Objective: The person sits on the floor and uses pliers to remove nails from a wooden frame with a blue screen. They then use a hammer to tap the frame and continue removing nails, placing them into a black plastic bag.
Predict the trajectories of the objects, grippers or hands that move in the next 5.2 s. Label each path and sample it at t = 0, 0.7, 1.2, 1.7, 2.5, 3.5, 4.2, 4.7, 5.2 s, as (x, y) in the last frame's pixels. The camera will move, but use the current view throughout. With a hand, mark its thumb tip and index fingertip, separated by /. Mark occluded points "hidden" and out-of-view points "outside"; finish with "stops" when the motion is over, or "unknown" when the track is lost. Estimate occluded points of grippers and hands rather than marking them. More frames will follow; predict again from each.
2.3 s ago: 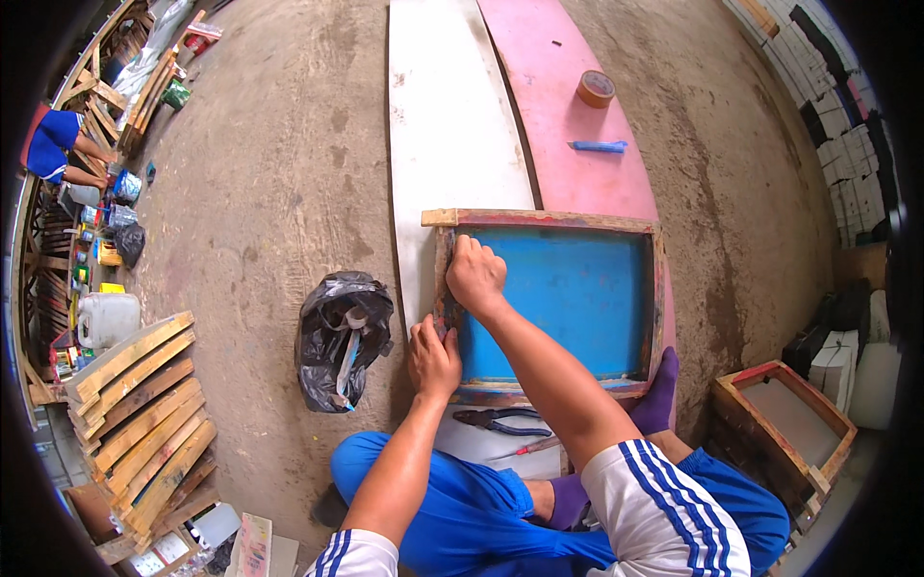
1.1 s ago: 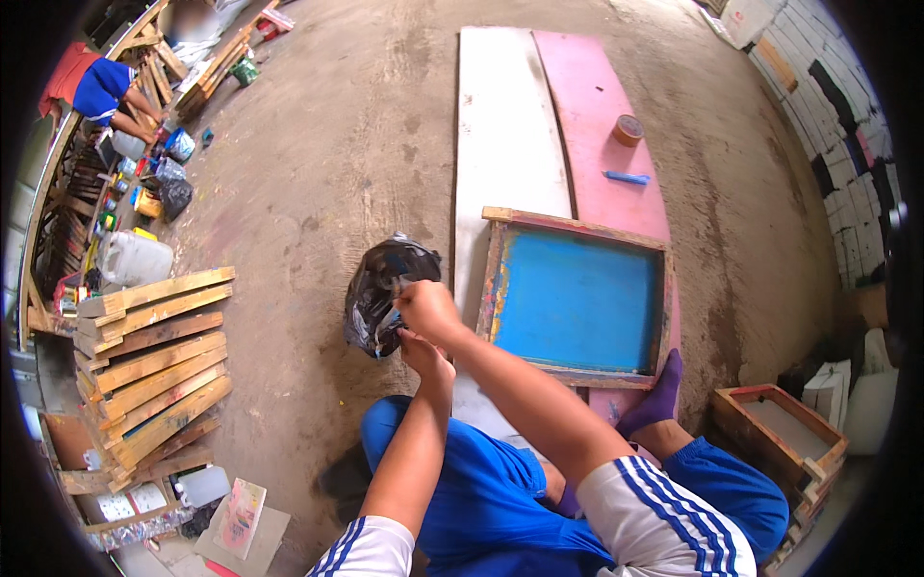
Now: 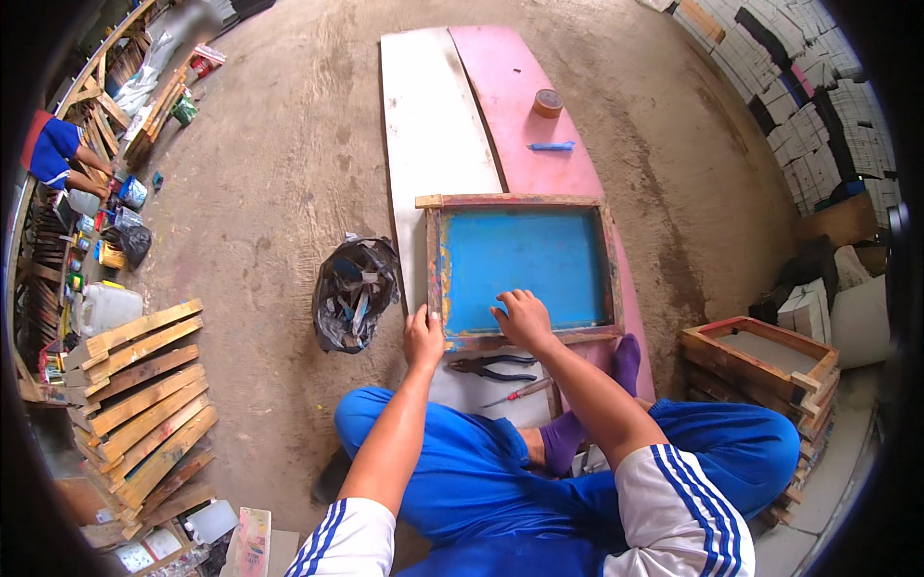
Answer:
black plastic bag: (355, 293) (355, 293) (355, 293) (355, 293) (355, 293) (355, 293) (355, 293) (346, 289) (355, 336)
left hand: (437, 313)/(424, 305) (423, 328)/(416, 321) (423, 325)/(414, 321) (428, 321)/(417, 318) (430, 318)/(419, 313) (428, 317)/(418, 312) (351, 321)/(364, 326) (347, 322)/(358, 329) (345, 342)/(352, 350)
right hand: (493, 310)/(500, 299) (450, 328)/(443, 311) (436, 298)/(436, 303) (441, 303)/(444, 304) (450, 311)/(453, 314) (456, 318)/(455, 319) (357, 295)/(353, 289) (354, 292)/(354, 285) (350, 337)/(365, 333)

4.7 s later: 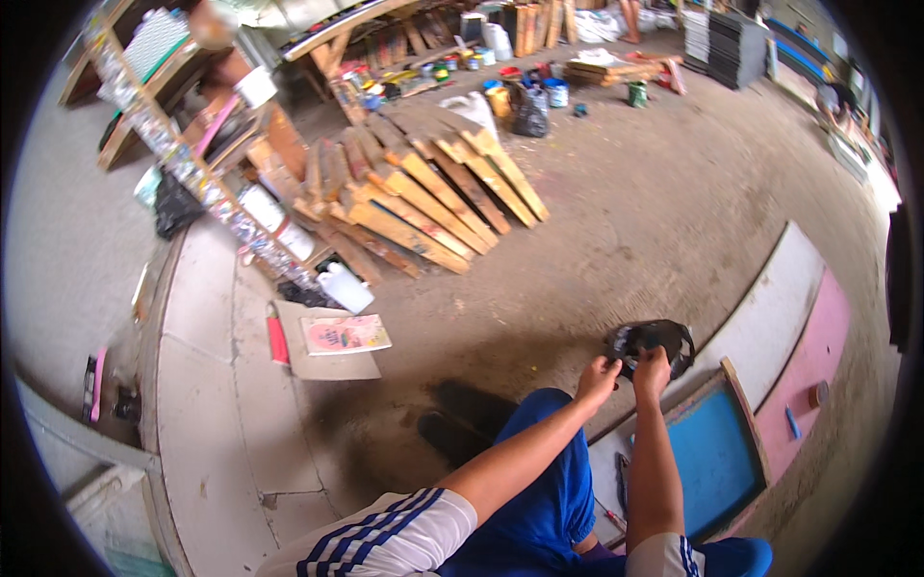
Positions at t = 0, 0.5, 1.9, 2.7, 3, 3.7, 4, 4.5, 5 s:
wooden frame with blue screen: (707, 462) (707, 462) (707, 462) (707, 462) (707, 462) (707, 462) (703, 464) (708, 440) (725, 427)
black plastic bag: (650, 348) (619, 374) (595, 384) (604, 381) (607, 379) (621, 352) stops
left hand: (621, 361)/(617, 372) (608, 368)/(598, 375) (588, 363)/(584, 346) (585, 388)/(591, 365) (588, 377)/(590, 353) (632, 436)/(627, 417) (640, 436)/(637, 414) (639, 416)/(640, 397) (647, 439)/(643, 398)
right hand: (644, 353)/(648, 350) (613, 369)/(619, 379) (592, 389)/(594, 372) (617, 387)/(638, 368) (639, 381)/(650, 366) (666, 435)/(683, 431) (694, 509)/(717, 512) (718, 503)/(736, 503) (736, 449)/(753, 441)

